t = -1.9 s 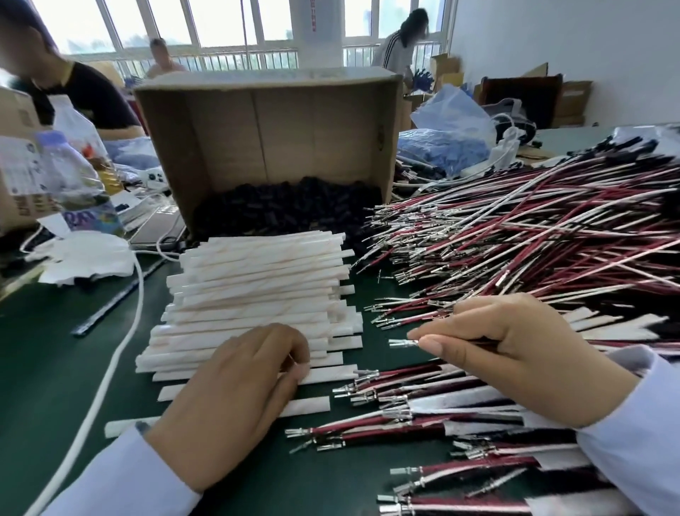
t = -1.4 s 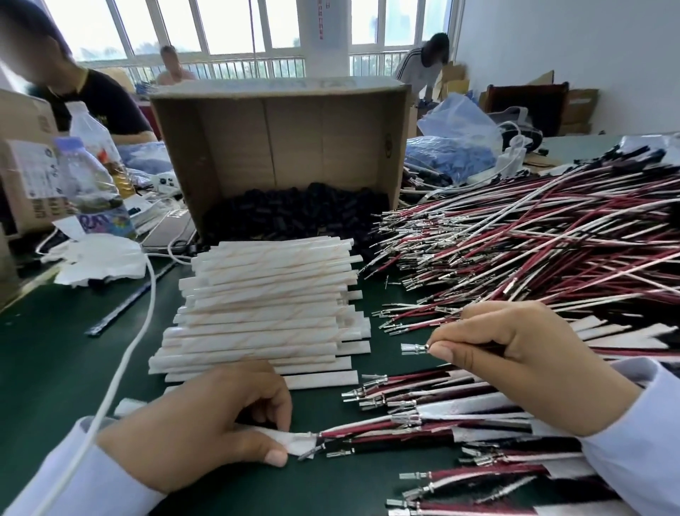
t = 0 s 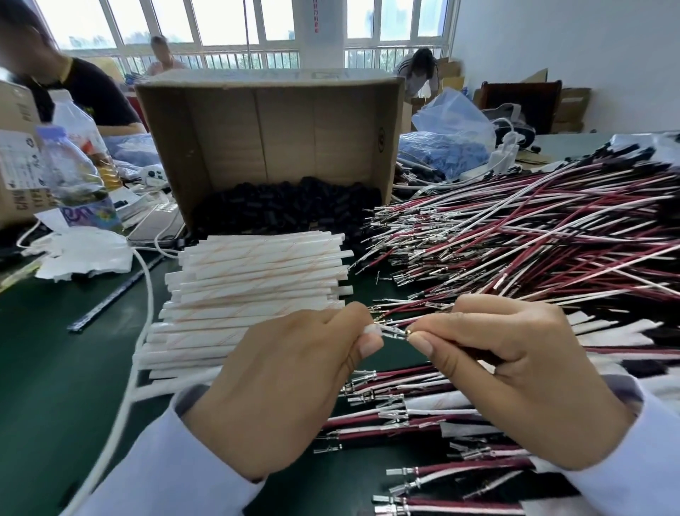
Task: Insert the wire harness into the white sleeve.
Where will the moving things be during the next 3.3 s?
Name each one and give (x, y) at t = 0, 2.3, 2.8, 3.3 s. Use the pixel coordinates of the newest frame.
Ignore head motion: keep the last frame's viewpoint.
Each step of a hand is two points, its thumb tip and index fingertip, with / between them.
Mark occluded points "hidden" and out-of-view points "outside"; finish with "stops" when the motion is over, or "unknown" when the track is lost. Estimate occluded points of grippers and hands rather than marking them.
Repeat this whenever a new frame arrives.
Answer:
red and white wire harness: (457, 343) hidden (504, 359) (475, 353)
white sleeve: (260, 360) hidden (567, 358) hidden
pile of white sleeves: (253, 293) (253, 293) (271, 306) (281, 310)

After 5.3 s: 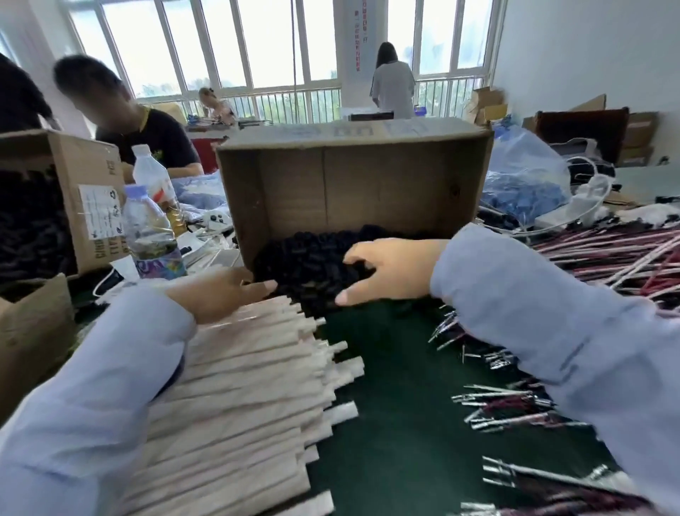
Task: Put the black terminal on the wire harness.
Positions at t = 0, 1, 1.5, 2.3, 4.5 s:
pile of white sleeves: (239, 399) (229, 427) stops
pile of black terminals: (319, 266) (363, 281) (361, 300) (372, 324) (353, 309)
left hand: (276, 283)/(258, 290) (357, 244)/(342, 244) (328, 236)/(305, 232) (378, 249)/(363, 249) outside
right hand: (329, 305)/(340, 270) (361, 261)/(371, 261) (386, 243)/(403, 238) (386, 237)/(388, 240) outside

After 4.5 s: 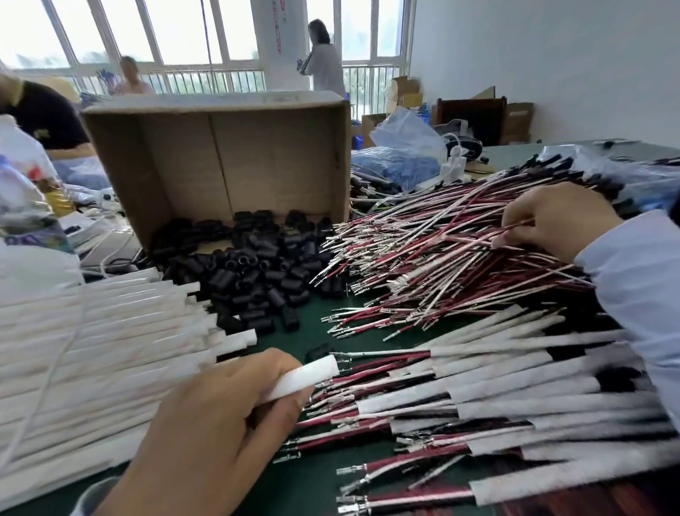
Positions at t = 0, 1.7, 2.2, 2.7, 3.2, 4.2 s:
red and white wire harness: (499, 232) hidden hidden hidden (419, 281) (418, 318)
white sleeve: (271, 388) hidden hidden hidden (308, 299) (332, 314)

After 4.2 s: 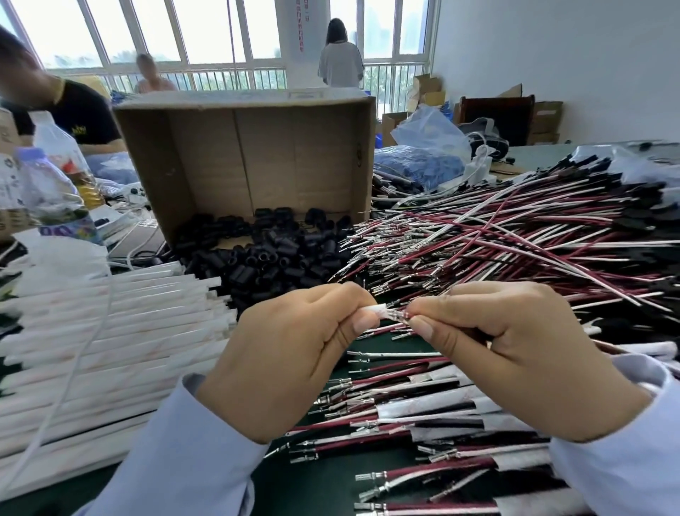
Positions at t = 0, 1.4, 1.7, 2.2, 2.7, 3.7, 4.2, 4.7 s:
red and white wire harness: (446, 323) (562, 354) hidden hidden hidden hidden hidden hidden
white sleeve: (356, 316) (601, 351) hidden hidden hidden hidden hidden hidden
red and white wire harness: hidden (552, 252) (553, 250) (625, 231) (583, 276) (444, 333) (418, 319) (424, 313)
white sleeve: hidden hidden hidden hidden hidden (155, 443) (323, 317) (337, 316)
left hand: (377, 304)/(380, 316) (640, 366)/(575, 296) (497, 415)/(496, 379) (551, 288)/(559, 200) (496, 264)/(461, 271) (183, 462)/(187, 435) (347, 309)/(368, 291) (365, 321)/(379, 300)
right hand: (421, 316)/(415, 325) outside (561, 281)/(565, 273) (582, 232)/(631, 270) (577, 336)/(571, 324) (449, 327)/(457, 337) (408, 316)/(386, 303) (428, 319)/(404, 304)

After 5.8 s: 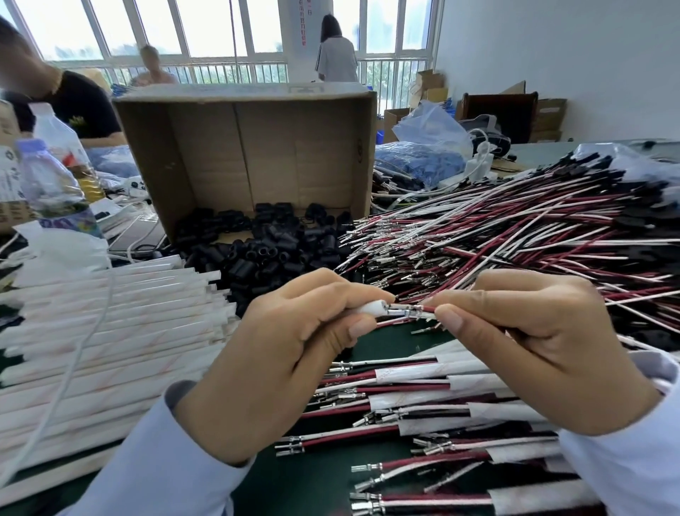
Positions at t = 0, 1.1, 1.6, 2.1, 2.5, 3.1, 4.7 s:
red and white wire harness: (446, 313) (426, 315) (490, 340) (554, 365) hidden hidden hidden
white sleeve: (356, 312) (320, 323) (449, 342) (591, 363) hidden hidden hidden
red and white wire harness: hidden hidden hidden hidden (543, 247) (575, 308) (431, 305)
left hand: (370, 312)/(397, 293) (400, 322)/(396, 338) unknown
right hand: (444, 307)/(420, 306) (388, 316)/(388, 315) unknown

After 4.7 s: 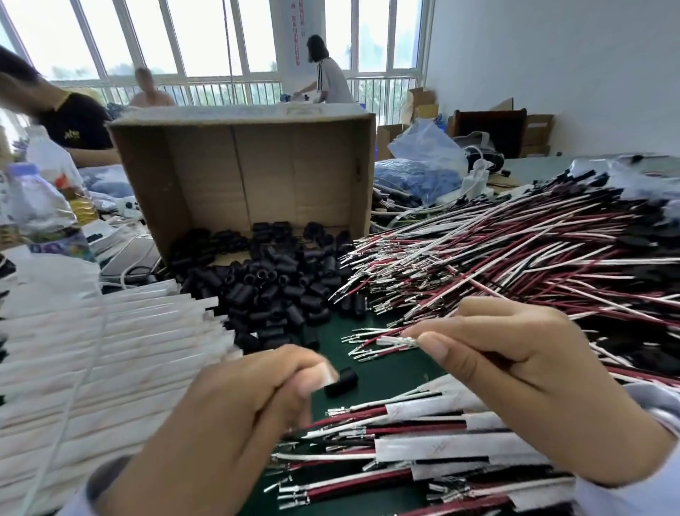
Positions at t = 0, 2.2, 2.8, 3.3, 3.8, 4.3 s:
red and white wire harness: (446, 343) hidden hidden hidden (487, 404) (487, 404)
white sleeve: (317, 379) hidden hidden hidden (558, 403) (558, 403)
red and white wire harness: hidden hidden hidden hidden (553, 267) (490, 304)

